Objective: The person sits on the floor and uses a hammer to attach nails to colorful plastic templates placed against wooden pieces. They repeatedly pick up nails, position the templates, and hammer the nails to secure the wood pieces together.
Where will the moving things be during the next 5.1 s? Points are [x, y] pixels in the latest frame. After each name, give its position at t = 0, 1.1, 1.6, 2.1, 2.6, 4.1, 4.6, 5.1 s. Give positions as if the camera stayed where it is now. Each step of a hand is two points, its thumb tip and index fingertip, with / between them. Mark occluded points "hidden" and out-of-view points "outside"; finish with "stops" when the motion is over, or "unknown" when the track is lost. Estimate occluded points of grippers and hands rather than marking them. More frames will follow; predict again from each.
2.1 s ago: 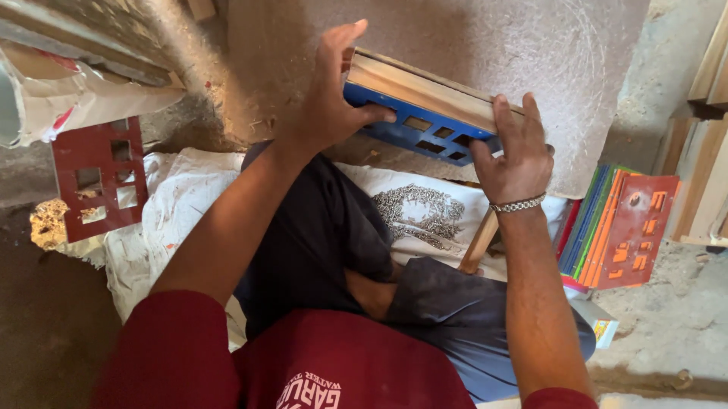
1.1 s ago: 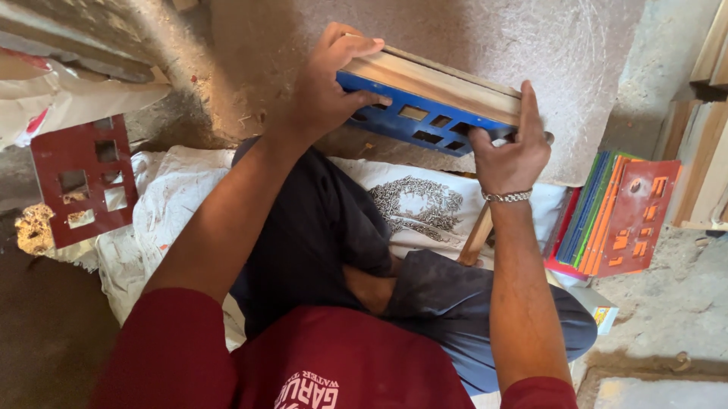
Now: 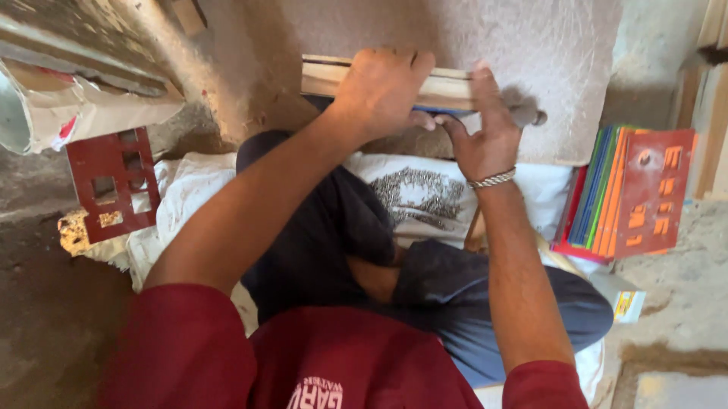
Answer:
wooden box with blue cut-out plate: [389, 91] [388, 91] [385, 91] [383, 90] [423, 77] [430, 90] [436, 93] [424, 88]
ball-peen hammer with wooden handle: [519, 118] [517, 139] [648, 152] [511, 184] [507, 187] [535, 129] [584, 111] [453, 122]
left hand: [433, 131]/[422, 70] [427, 125]/[412, 66] [424, 127]/[410, 67] [423, 130]/[408, 66] [403, 119]/[380, 59] [415, 118]/[377, 66] [414, 123]/[379, 68] [414, 121]/[375, 55]
right hand: [451, 126]/[487, 79] [492, 188]/[527, 146] [541, 194]/[613, 167] [489, 202]/[532, 171] [487, 198]/[526, 174] [461, 193]/[489, 165] [473, 203]/[532, 177] [432, 184]/[448, 131]

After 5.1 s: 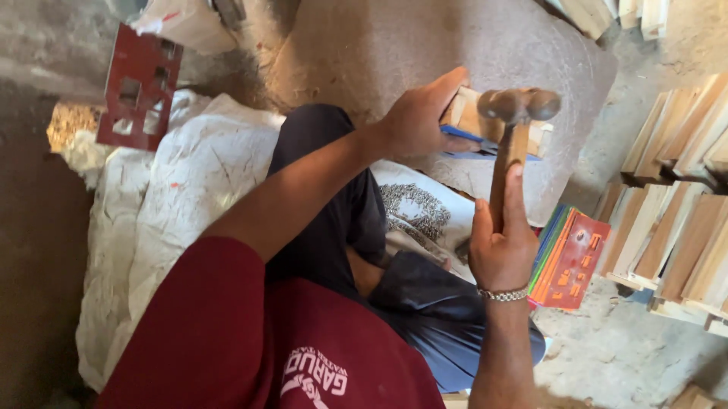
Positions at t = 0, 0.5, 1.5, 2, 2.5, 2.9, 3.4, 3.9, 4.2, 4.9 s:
wooden box with blue cut-out plate: [491, 127] [497, 134] [447, 107] [447, 124] [460, 133] [455, 130] [458, 127] [464, 113] stops
ball-peen hammer with wooden handle: [511, 161] [542, 165] [505, 228] [511, 222] [511, 236] [511, 236] [511, 236] [511, 236] [511, 230] [494, 201]
small metal nail: hidden hidden hidden hidden hidden [424, 229] [501, 152] [518, 141] [516, 141] [504, 139]
left hand: [478, 150]/[471, 86] [480, 152]/[470, 94] [415, 77]/[403, 72] [416, 157]/[395, 163] [397, 236]/[396, 235] [403, 236]/[402, 237] [458, 154]/[468, 151] [478, 146]/[483, 146] [477, 147]/[480, 148] [474, 144]/[489, 118]
right hand: [482, 203]/[522, 165] [505, 225]/[536, 203] [488, 234]/[521, 221] [475, 220]/[495, 206] [462, 185]/[479, 170] [471, 186]/[498, 162] [479, 170]/[490, 161] [470, 262]/[503, 253] [489, 253]/[488, 242] [465, 236]/[501, 219]

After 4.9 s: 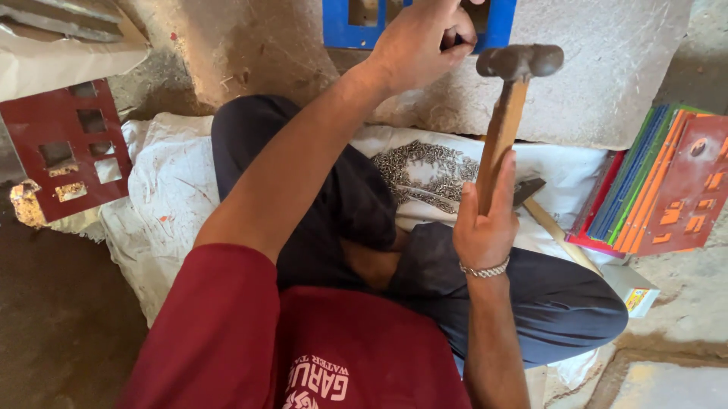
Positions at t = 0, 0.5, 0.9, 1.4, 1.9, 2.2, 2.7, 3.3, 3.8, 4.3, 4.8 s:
ball-peen hammer with wooden handle: [503, 131] [501, 120] [496, 116] [507, 122] [503, 129] [584, 144] [506, 179] [504, 175] [503, 176] [507, 170] [511, 169]
small metal nail: hidden hidden hidden hidden hidden hidden hidden hidden [422, 186] outside outside
left hand: [468, 45]/outside [464, 48]/[468, 0] [466, 49]/[467, 5] [463, 49]/[465, 23] [447, 46]/[455, 2] [445, 44]/outside [404, 76]/[408, 54] [413, 189]/[412, 184] [423, 189]/[418, 185] [386, 0]/outside outside
right hand: [469, 187]/[517, 155] [469, 179]/[511, 143] [471, 180]/[514, 143] [475, 182]/[518, 148] [468, 181]/[508, 153] [492, 192]/[555, 186] [471, 205]/[514, 179] [478, 199]/[482, 183] [478, 200]/[479, 181] [480, 197]/[483, 179] [495, 198]/[495, 175]

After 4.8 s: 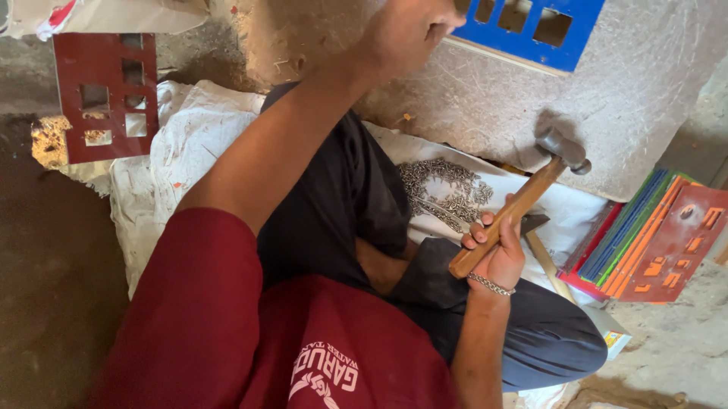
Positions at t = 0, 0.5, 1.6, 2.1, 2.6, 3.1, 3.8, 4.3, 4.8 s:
wooden box with blue cut-out plate: [519, 18] [519, 18] [519, 18] [519, 18] [519, 18] [519, 18] [505, 15] [571, 200] [530, 255]
ball-peen hammer with wooden handle: [528, 195] [498, 177] [482, 91] [471, 91] [628, 243] [495, 103] [510, 183] [456, 215] [448, 264]
small metal nail: [462, 22] [459, 32] [455, 29] [451, 36] hidden hidden hidden hidden hidden
left hand: [447, 21]/[452, 23] [449, 29]/[456, 31] [449, 29]/[443, 18] [450, 32]/[442, 28] [433, 27]/outside [427, 20]/outside [439, 44]/[460, 24] [430, 211]/[434, 180] [438, 230]/[441, 205]
right hand: [510, 220]/[511, 199] [463, 215]/[509, 189] [455, 153]/[493, 114] [451, 156]/[486, 116] [558, 192]/[653, 201] [452, 163]/[499, 136] [483, 198]/[513, 183] [486, 200]/[490, 191] [495, 268]/[605, 276]

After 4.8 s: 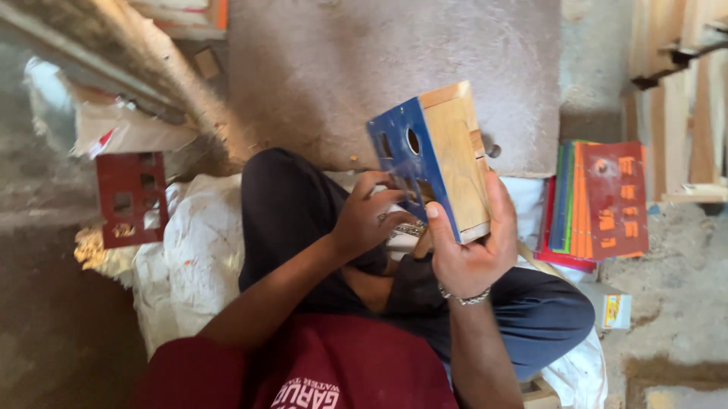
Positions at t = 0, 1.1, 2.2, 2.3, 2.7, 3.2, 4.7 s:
wooden box with blue cut-out plate: [432, 165] [417, 214] [376, 59] [374, 55] [377, 56] [375, 55] [381, 99]
ball-peen hammer with wooden handle: [424, 242] [424, 242] [476, 182] [476, 178] [523, 50] [483, 52] [477, 202]
left hand: [410, 219]/[403, 194] [337, 161]/[359, 170] [404, 70]/outside [408, 62]/outside [407, 55]/outside [401, 56]/[392, 2] [344, 82]/[344, 59]
right hand: [433, 201]/[491, 172] [481, 229]/[508, 185] [463, 187]/[463, 184] [459, 185]/[467, 178] [489, 125]/[531, 59] [476, 108]/[499, 39] [471, 211]/[491, 190]

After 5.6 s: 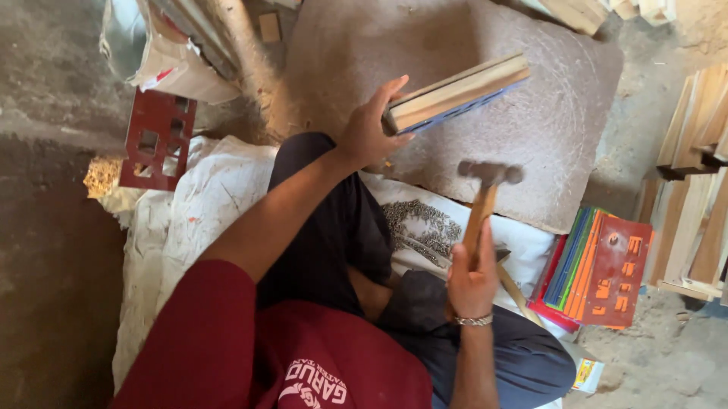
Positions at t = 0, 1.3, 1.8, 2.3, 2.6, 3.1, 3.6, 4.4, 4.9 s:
wooden box with blue cut-out plate: [457, 95] [458, 97] [454, 99] [432, 101] [435, 103] [437, 107] [444, 114] [414, 79] [216, 190]
left hand: [411, 136]/[409, 82] [403, 146]/[410, 103] [419, 189]/[434, 178] [385, 110]/[381, 90] [384, 112]/[381, 96] [386, 119]/[383, 98] [388, 121]/[390, 98] [343, 96]/[345, 92] [155, 230]/[164, 216]
right hand: [460, 242]/[493, 215] [459, 239]/[491, 225] [459, 239]/[487, 229] [430, 219]/[459, 200] [369, 167]/[400, 151] [395, 130]/[424, 116] [400, 135]/[419, 135] [444, 203]/[471, 184] [467, 236]/[491, 230]

